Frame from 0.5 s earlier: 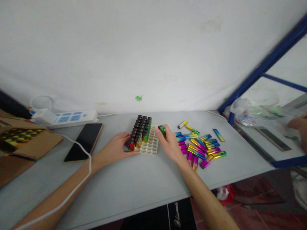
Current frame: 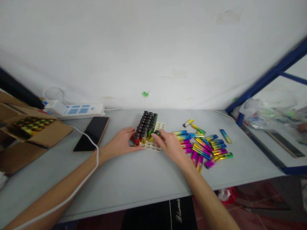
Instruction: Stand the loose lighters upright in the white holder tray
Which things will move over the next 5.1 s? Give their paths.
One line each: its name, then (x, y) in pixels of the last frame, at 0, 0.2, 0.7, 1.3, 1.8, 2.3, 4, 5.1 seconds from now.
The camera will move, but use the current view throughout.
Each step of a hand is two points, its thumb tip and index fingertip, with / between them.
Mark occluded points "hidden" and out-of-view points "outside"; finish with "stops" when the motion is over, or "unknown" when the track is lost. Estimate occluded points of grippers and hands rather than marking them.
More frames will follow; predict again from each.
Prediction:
blue and gold lighter: hidden hidden hidden hidden hidden (189, 135) (170, 120) (160, 119)
right hand: (152, 134)/(156, 141) (151, 135)/(155, 138) (147, 137)/(153, 138) (176, 140)/(176, 143) (197, 127)/(198, 128) (181, 137)/(181, 135) (165, 118)/(164, 124) (159, 124)/(157, 118)

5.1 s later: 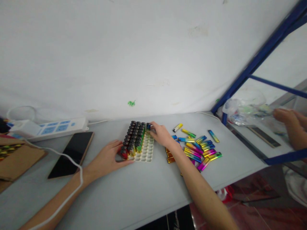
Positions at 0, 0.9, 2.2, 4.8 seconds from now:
blue and gold lighter: (174, 137) (167, 130) (159, 128) (148, 129)
right hand: (149, 132)/(146, 127) (167, 132)/(167, 129) (155, 127)/(155, 130) unknown

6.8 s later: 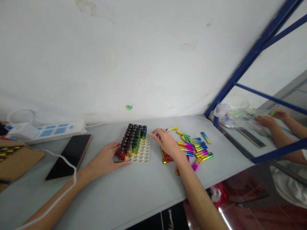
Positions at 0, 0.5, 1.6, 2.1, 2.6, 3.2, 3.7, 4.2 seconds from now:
blue and gold lighter: (169, 144) (167, 143) (160, 134) (155, 133) (148, 137) (144, 137) stops
right hand: (152, 137)/(152, 136) (168, 145)/(169, 142) (154, 132)/(158, 141) (150, 133)/(153, 139) (145, 137)/(148, 141) (154, 142)/(155, 141) (202, 145)/(201, 144) (188, 134)/(187, 134)

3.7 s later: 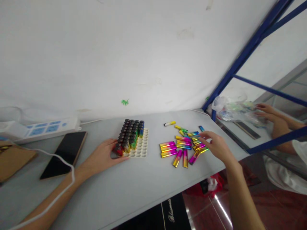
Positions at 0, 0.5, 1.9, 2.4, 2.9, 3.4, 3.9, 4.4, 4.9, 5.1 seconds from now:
blue and gold lighter: (185, 131) (188, 128) (144, 134) (151, 130) (149, 129) (144, 135) (141, 135) stops
right hand: (199, 138)/(198, 137) (185, 128)/(185, 128) (142, 128)/(143, 133) (143, 128)/(152, 139) (146, 129)/(149, 136) (141, 137)/(146, 141) (139, 139)/(142, 138) (194, 137)/(194, 139) (195, 138)/(194, 135) (191, 136)/(193, 137)

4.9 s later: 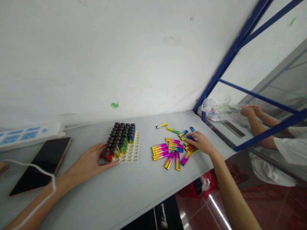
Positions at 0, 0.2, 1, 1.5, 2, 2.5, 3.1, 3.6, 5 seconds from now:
blue and gold lighter: (190, 138) (187, 139) (148, 130) (140, 135) (139, 132) (132, 140) stops
blue and gold lighter: (187, 143) (187, 143) (187, 143) (187, 143) (187, 143) (187, 143) (187, 143) (188, 142) (142, 139)
left hand: (119, 160)/(113, 152) (119, 160)/(113, 151) (119, 161)/(111, 158) (119, 162)/(112, 158) (119, 162)/(111, 158) (119, 163)/(111, 159) (119, 162)/(112, 156) stops
right hand: (187, 139)/(186, 137) (183, 138)/(184, 138) (149, 119)/(148, 125) (132, 132)/(140, 143) (137, 132)/(138, 137) (132, 140)/(138, 145) (129, 145)/(134, 145) (181, 141)/(181, 141) (133, 136)/(141, 147)

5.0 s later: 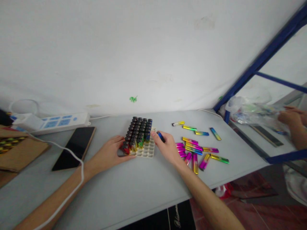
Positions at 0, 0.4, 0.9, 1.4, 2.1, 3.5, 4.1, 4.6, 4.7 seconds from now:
blue and gold lighter: (160, 136) (161, 136) (153, 137) (148, 140) stops
pink and gold lighter: (178, 144) (178, 144) (178, 144) (178, 144) (178, 144) (178, 144) (172, 143) (167, 132) (164, 132)
right hand: (151, 132)/(157, 143) (152, 133)/(158, 141) (151, 136)/(153, 140) (146, 141)/(149, 143) (202, 128)/(200, 128) (186, 137)/(184, 133) (175, 142)/(175, 139) (167, 121)/(164, 122) (164, 120)/(162, 121)

